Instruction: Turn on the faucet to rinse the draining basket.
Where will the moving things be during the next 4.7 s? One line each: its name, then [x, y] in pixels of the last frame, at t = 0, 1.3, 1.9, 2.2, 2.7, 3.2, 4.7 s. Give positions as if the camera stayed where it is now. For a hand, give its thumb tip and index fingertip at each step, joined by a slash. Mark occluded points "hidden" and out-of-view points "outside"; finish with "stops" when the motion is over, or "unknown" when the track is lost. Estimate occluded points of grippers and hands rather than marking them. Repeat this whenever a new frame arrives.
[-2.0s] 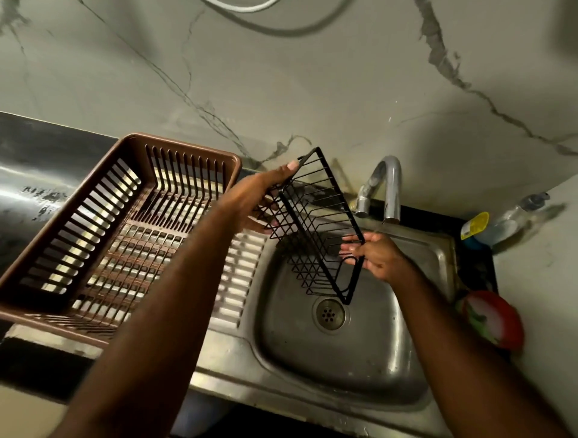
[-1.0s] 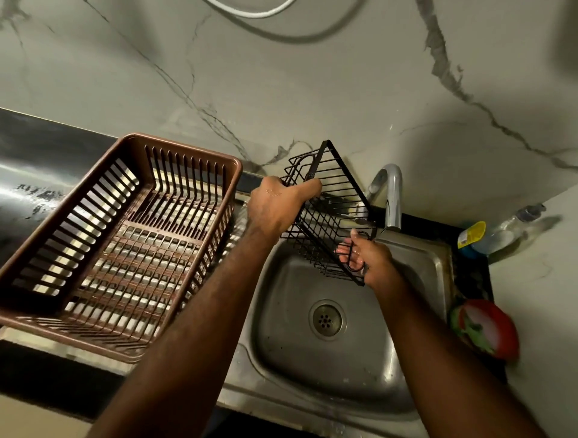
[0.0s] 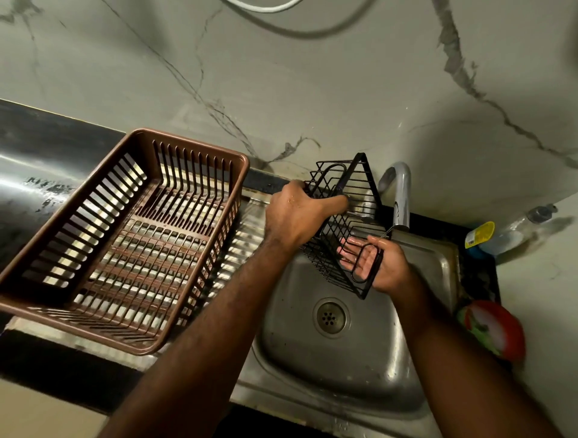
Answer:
black wire draining basket: [344, 226] [339, 210] [332, 225] [329, 248] [333, 259] [336, 254] [338, 259]
left hand: [348, 198]/[321, 196] [319, 223]/[311, 198] [305, 208]/[276, 186] [284, 185]/[288, 216] [334, 233]/[314, 228] [343, 233]/[311, 218] [337, 241]/[307, 221]
right hand: [365, 238]/[348, 242] [349, 246]/[350, 239] [373, 258]/[370, 242] [376, 255]/[368, 240] [369, 242]/[366, 226] [359, 235]/[359, 230] [356, 252]/[344, 247]

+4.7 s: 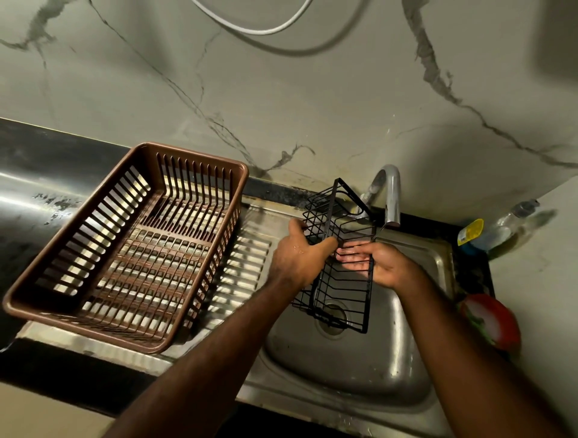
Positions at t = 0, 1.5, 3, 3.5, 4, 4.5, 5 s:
black wire draining basket: [336, 257] [332, 227] [337, 275] [354, 283] [368, 287] [377, 284] [377, 284]
left hand: [333, 238]/[305, 222] [340, 239]/[302, 227] [352, 266]/[321, 238] [376, 279]/[352, 247] [396, 233]/[397, 226] [390, 223]/[370, 216] [404, 246]/[402, 217]
right hand: [353, 251]/[341, 247] [353, 233]/[347, 235] [365, 231]/[364, 239] [392, 249]/[373, 249] [423, 270]/[409, 263] [438, 267]/[426, 271] [442, 266]/[432, 276]

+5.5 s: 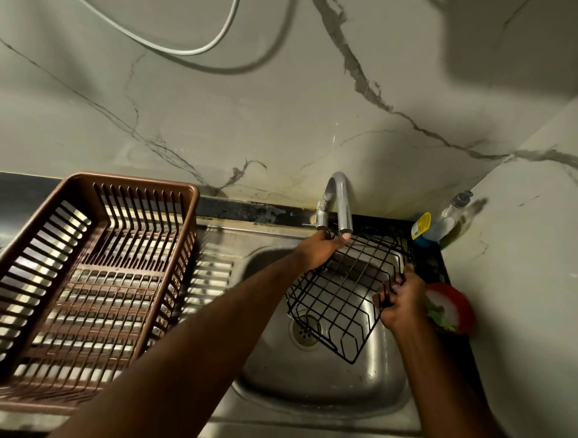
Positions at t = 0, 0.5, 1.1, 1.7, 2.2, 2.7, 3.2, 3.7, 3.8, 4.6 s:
black wire draining basket: [344, 293] [350, 297] [347, 296] [349, 298] [343, 297] [327, 298] [335, 310] [315, 297] [314, 295] [326, 299]
left hand: [350, 233]/[338, 236] [335, 233]/[329, 251] [342, 226]/[333, 235] [335, 229]/[335, 234] [345, 241]/[331, 236] [341, 253]/[324, 231] [347, 276]/[341, 258] [321, 254]/[306, 227] [315, 249]/[301, 227] [296, 242]/[302, 249]
right hand: [403, 266]/[395, 279] [405, 261]/[392, 279] [413, 264]/[397, 284] [409, 253]/[396, 276] [396, 254]/[378, 266] [352, 237]/[354, 225] [324, 230]/[321, 244] [333, 240]/[324, 231] [337, 238]/[330, 236] [324, 230]/[334, 225]

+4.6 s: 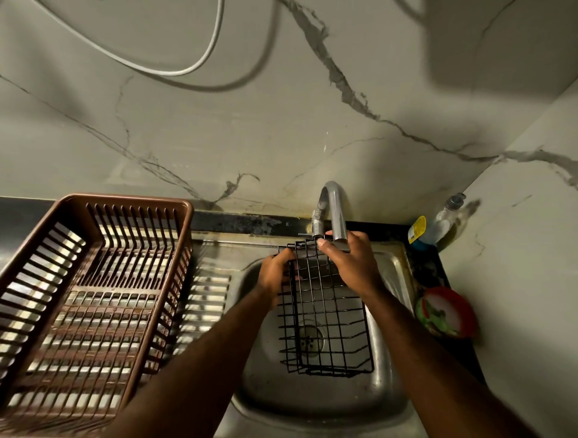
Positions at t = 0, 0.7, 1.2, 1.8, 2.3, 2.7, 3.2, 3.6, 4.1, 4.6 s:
black wire draining basket: [324, 310] [318, 313] [321, 310] [315, 309] [321, 310] [313, 309] [315, 297] [317, 303] [327, 307] [333, 307]
left hand: [292, 253]/[299, 259] [360, 301]/[321, 247] [360, 305]/[322, 240] [338, 299]/[327, 239] [328, 295]/[333, 253] [314, 285]/[318, 248] [290, 275]/[294, 252] [293, 275]/[300, 267] [314, 253]/[298, 237] [313, 233]/[323, 222]
right hand: [318, 240]/[329, 234] [319, 235]/[337, 249] [323, 234]/[339, 255] [328, 241]/[334, 240] [332, 236]/[338, 239] [327, 232]/[329, 226] [345, 247]/[338, 252] [349, 257]/[340, 256] [362, 269]/[354, 266] [371, 270]/[362, 263]

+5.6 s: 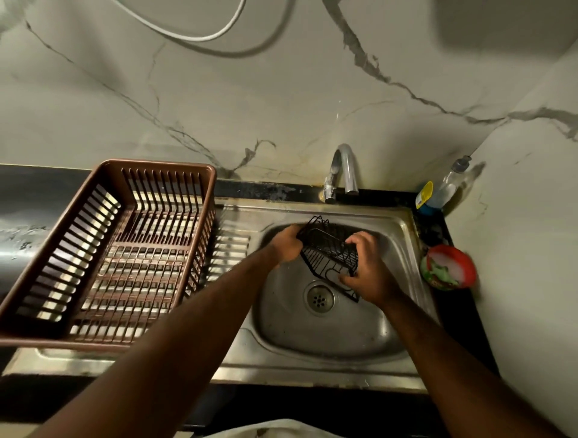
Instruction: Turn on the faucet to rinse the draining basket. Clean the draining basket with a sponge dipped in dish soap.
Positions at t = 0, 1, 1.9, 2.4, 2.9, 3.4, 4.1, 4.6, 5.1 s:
black wire draining basket: [329, 255] [325, 264] [318, 286] [347, 284] [353, 292] [350, 292] [344, 291] stops
green sponge: [440, 272] [440, 272] [440, 272] [437, 269] [440, 262] [443, 255] [448, 257] [454, 252] [449, 251]
left hand: [300, 248]/[307, 236] [298, 267]/[298, 256] [316, 259]/[323, 261] [337, 256]/[347, 264] [345, 263]/[353, 270] [343, 263]/[350, 271] [332, 262]/[334, 268] stops
right hand: [342, 279]/[349, 244] [344, 264]/[352, 254] [393, 255]/[404, 233] [433, 284]/[433, 271] [433, 270]/[433, 261] [439, 264]/[439, 247] [445, 265]/[456, 251] [447, 258]/[453, 247] [452, 252]/[452, 247]

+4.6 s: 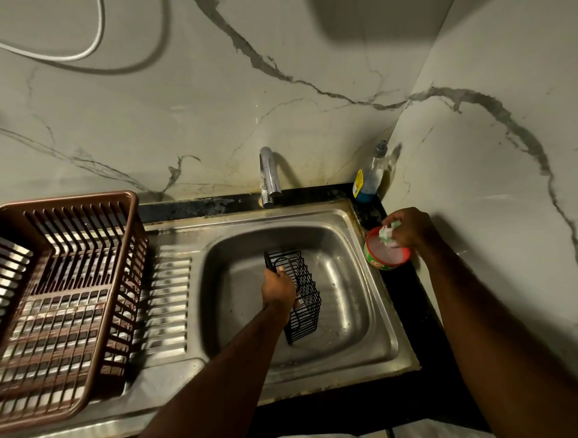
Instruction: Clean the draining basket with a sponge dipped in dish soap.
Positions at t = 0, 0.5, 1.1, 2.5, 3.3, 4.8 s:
green sponge: [389, 233] [386, 233] [388, 241] [379, 226] [320, 296] [292, 290]
left hand: [278, 268]/[282, 274] [278, 268]/[281, 274] [277, 267]/[283, 274] [282, 273]/[285, 284] [286, 297]/[294, 302] [281, 305]/[292, 304]
right hand: [382, 240]/[386, 228] [386, 233]/[385, 228] [382, 240]/[391, 234] [371, 231]/[380, 219] [316, 301]/[318, 281] [305, 298]/[300, 294]

